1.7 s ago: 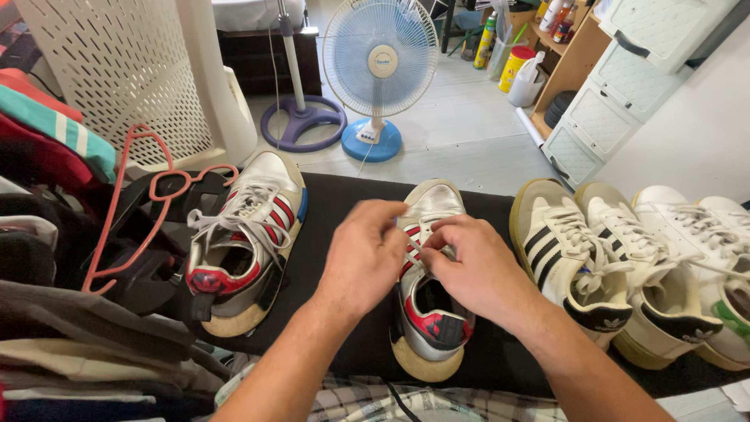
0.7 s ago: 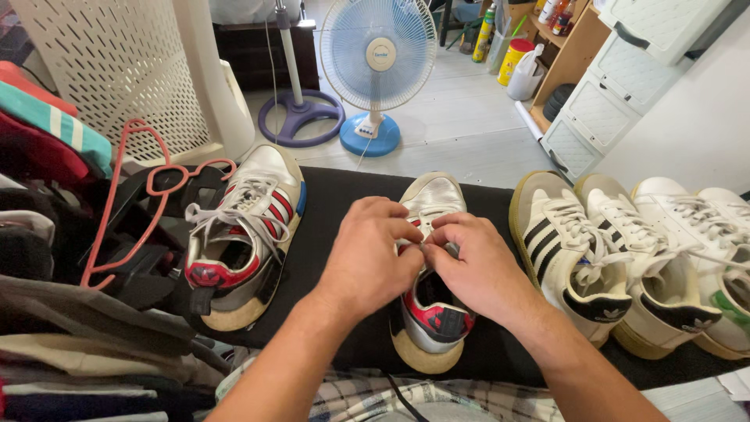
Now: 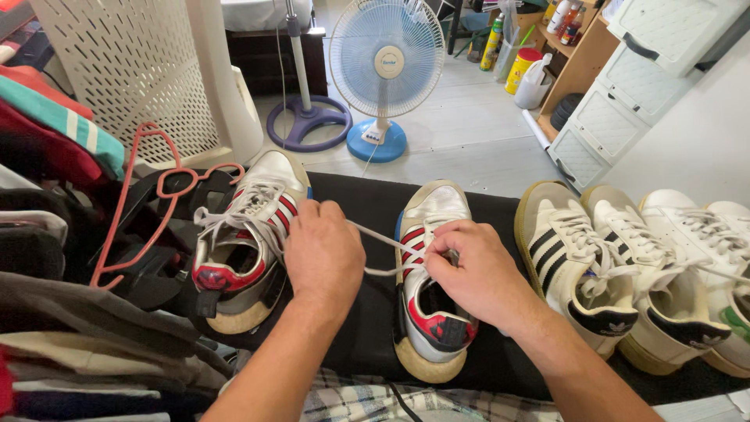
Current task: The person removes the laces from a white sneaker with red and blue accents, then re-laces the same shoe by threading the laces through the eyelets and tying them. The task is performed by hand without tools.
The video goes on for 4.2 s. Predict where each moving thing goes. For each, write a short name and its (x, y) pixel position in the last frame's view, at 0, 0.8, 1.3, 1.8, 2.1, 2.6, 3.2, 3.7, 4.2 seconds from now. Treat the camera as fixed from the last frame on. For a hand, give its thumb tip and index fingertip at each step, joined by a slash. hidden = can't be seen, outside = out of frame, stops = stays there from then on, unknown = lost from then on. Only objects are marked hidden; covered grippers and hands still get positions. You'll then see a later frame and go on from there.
white shoelace: (377, 239) (425, 253) (424, 261) (389, 271) (417, 264) (409, 253) (413, 259) (398, 244) (396, 252)
left hand: (343, 222)/(335, 220) (410, 238)/(407, 237) (420, 253)/(415, 247) (362, 225)/(358, 210) (409, 270)/(408, 261) (395, 246)/(391, 244) (406, 270)/(410, 257) (382, 230)/(376, 230) (389, 249)/(393, 232)
right hand: (430, 258)/(432, 260) (437, 242)/(428, 239) (438, 246)/(436, 240) (434, 251)/(431, 243) (425, 266)/(423, 252) (425, 268)/(422, 258) stops

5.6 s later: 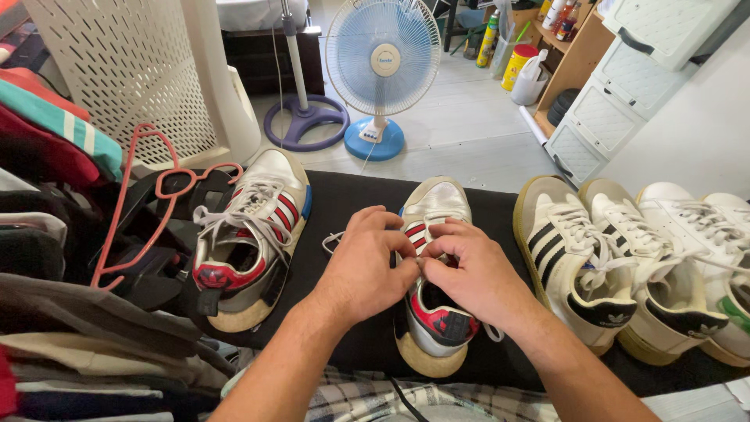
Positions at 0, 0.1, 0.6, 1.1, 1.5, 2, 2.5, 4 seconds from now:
white shoelace: (333, 243) (329, 243) (368, 248) (330, 244) (360, 251) (328, 243) (323, 245) (330, 240)
left hand: (414, 267)/(409, 260) (413, 258)/(406, 249) (340, 218)/(334, 213) (413, 261)/(410, 255) (320, 207)/(314, 208) (408, 267)/(405, 263) (402, 246)/(397, 243) (409, 265)/(407, 250)

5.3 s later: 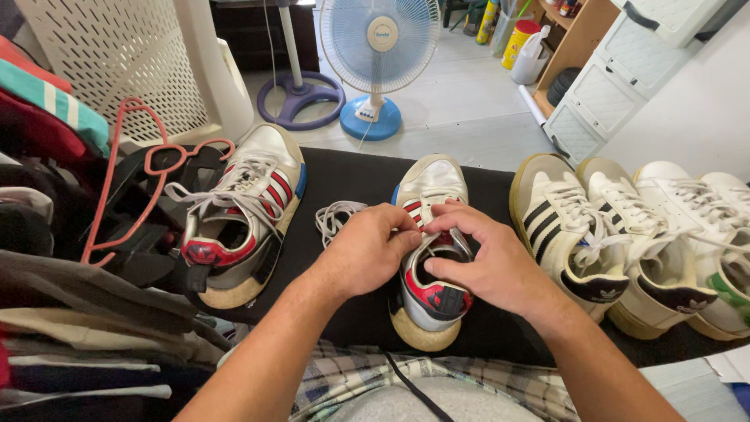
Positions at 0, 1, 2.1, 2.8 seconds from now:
white shoelace: (336, 219) (328, 213) (369, 240) (369, 240)
left hand: (419, 239)/(411, 236) (380, 203)/(376, 208) (429, 194)/(404, 186) (412, 199)/(408, 197)
right hand: (431, 270)/(429, 233) (422, 264)/(423, 250) (434, 208)/(432, 200) (435, 212)/(435, 205)

